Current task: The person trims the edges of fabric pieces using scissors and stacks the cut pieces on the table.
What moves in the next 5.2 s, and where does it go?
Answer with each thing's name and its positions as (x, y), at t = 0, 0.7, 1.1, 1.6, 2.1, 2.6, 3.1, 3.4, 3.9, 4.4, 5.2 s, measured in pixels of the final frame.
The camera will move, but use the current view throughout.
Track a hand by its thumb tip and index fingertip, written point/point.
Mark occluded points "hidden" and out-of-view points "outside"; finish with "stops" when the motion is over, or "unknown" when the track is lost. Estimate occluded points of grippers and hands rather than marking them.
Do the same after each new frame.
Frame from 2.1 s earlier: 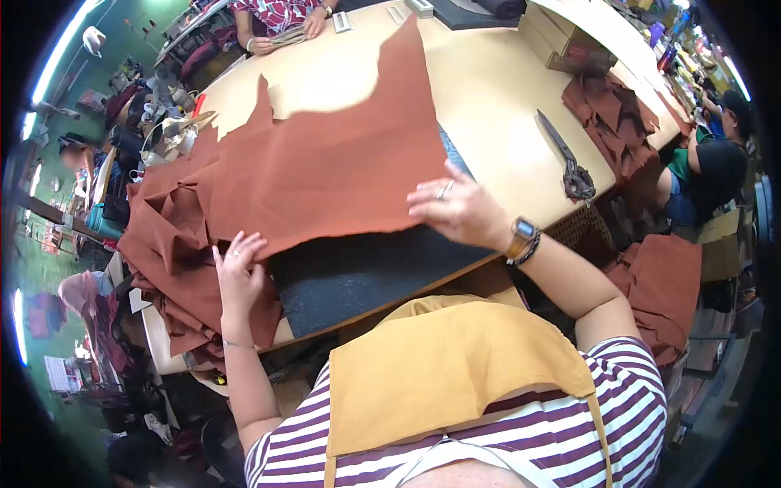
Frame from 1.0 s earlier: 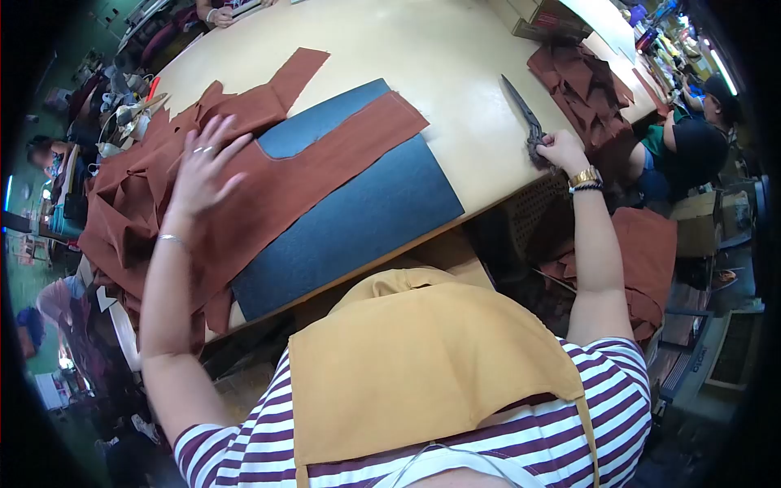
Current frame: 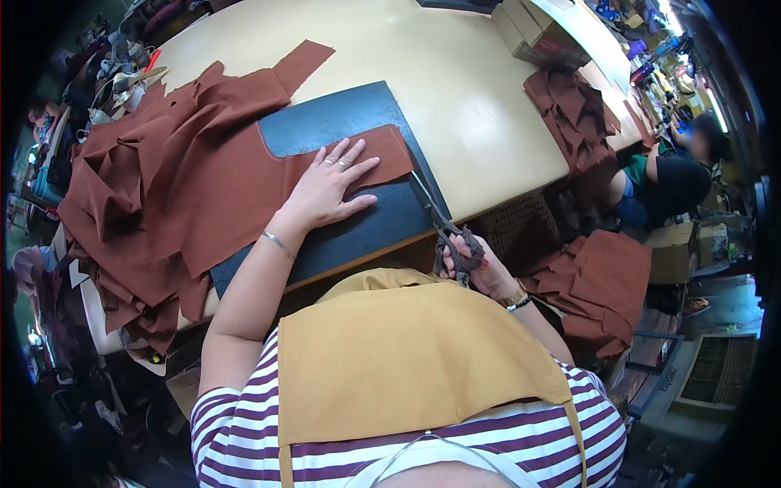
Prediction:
rust-brown fabric piece: (232, 189) (230, 186) (233, 181) (234, 181) (234, 181) (242, 184) (314, 120) (306, 82) (263, 117) (269, 122) (267, 126)
large dark scissors: (444, 224) (450, 226) (458, 227) (466, 225) (467, 221) (492, 205) (490, 177) (456, 200) (438, 239) (424, 260) (420, 259)
left hand: (373, 199)/(375, 159) (378, 214)/(379, 163) (380, 219)/(380, 163) unknown
right hand: (456, 237)/(450, 252) (455, 251)/(454, 256) (454, 251)/(452, 257) (449, 247)/(445, 253) (447, 240)/(444, 249) (482, 229)/(473, 232) (502, 204)/(472, 216) (487, 226)/(466, 240) (485, 266)/(482, 274) (468, 277)/(466, 283) (458, 285)/(467, 286)

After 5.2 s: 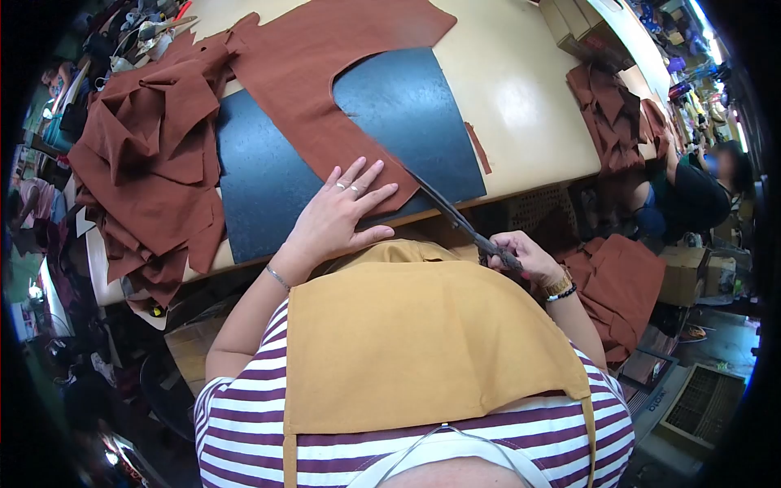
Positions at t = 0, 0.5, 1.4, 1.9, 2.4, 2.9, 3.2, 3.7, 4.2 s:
rust-brown fabric piece: (307, 73) hidden hidden (309, 73) (310, 74) (312, 75) (314, 74) (333, 93) (333, 103)
large dark scissors: (466, 226) (455, 219) (447, 213) (440, 207) (440, 206) (436, 206) (431, 196) (425, 195) (422, 195)
right hand: (487, 262)/(494, 265) (475, 252)/(483, 257) (459, 243)/(465, 247) (454, 234)/(462, 241) (455, 232)/(459, 239) (444, 230)/(452, 237) (450, 225)/(453, 237) (445, 210)/(444, 228) (437, 219)/(443, 229)

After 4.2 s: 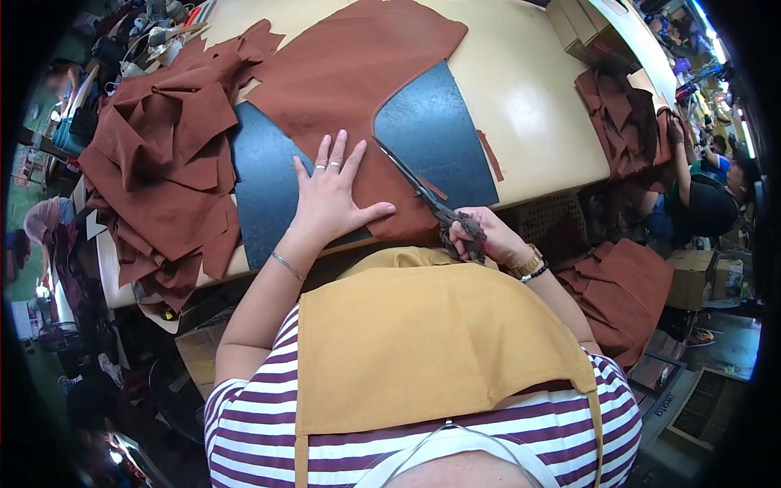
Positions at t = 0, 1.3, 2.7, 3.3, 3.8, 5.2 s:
rust-brown fabric piece: (348, 112) (350, 98) (358, 93) hidden hidden (328, 138)
large dark scissors: (436, 204) (436, 203) (449, 201) (456, 207) (455, 203) (451, 209)
left hand: (390, 210)/(358, 142) (382, 177)/(363, 114) (382, 164)/(373, 102) unknown
right hand: (451, 227)/(456, 237) (448, 226)/(451, 236) (461, 221)/(464, 236) (468, 231)/(469, 245) (462, 224)/(464, 237) (457, 234)/(453, 243)

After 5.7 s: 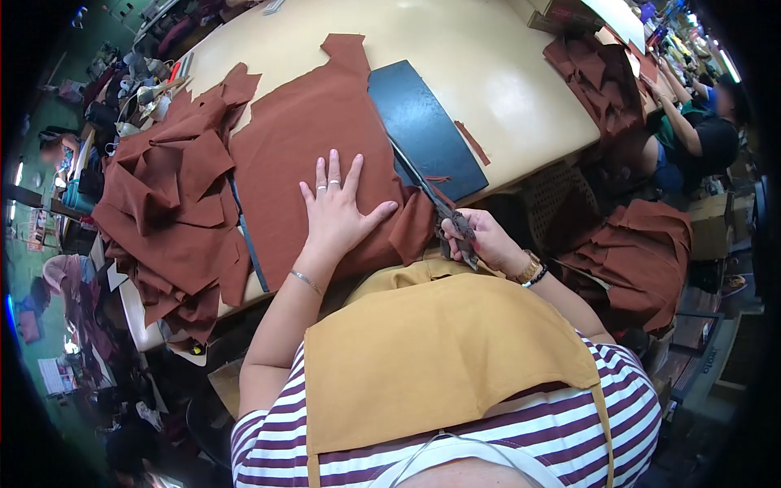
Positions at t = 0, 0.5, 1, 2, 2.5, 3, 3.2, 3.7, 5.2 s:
rust-brown fabric piece: (315, 165) hidden hidden (323, 170) (326, 177) (339, 178) (336, 184) (340, 185) hidden
right hand: (445, 222)/(448, 234) (440, 205)/(444, 223) (441, 205)/(446, 223) (439, 211)/(444, 224) (441, 215)/(447, 230) (444, 224)/(443, 232) (444, 221)/(444, 234) (447, 216)/(449, 232) (440, 219)/(443, 229)

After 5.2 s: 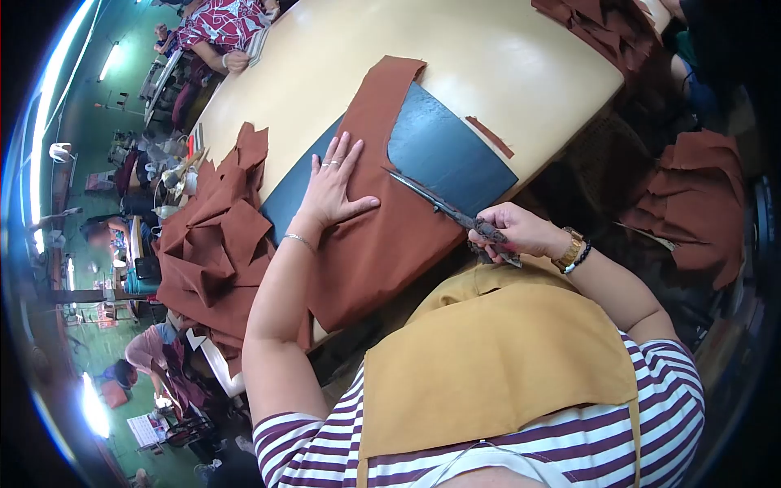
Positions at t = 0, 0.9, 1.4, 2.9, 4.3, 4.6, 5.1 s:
rust-brown fabric piece: hidden (382, 232) (381, 234) (399, 232) (414, 222) (415, 224) (423, 220)

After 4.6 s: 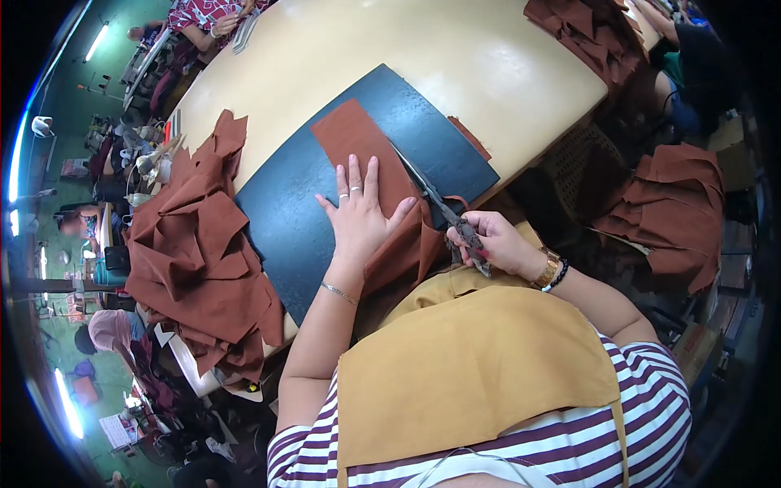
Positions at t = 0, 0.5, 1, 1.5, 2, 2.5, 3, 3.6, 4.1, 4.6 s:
rust-brown fabric piece: (393, 220) (401, 215) (399, 208) (377, 198) (384, 207) (390, 217) (391, 217) (297, 249) (171, 251) (182, 245)
large dark scissors: (444, 210) (446, 209) (446, 197) (497, 194) (492, 201) (495, 203) (483, 194) (488, 179) (489, 179) (520, 73)
left hand: (410, 203)/(371, 159) (420, 218)/(382, 171) (404, 186)/(374, 161) (352, 237)/(373, 204) unknown
right hand: (451, 234)/(451, 242) (451, 229)/(448, 237) (455, 206)/(452, 227) (523, 203)/(515, 224) (498, 223)/(507, 227) (494, 227)/(503, 231) (485, 220)/(492, 222) (492, 208)/(497, 216) (492, 211)/(496, 218) (535, 82)/(540, 81)

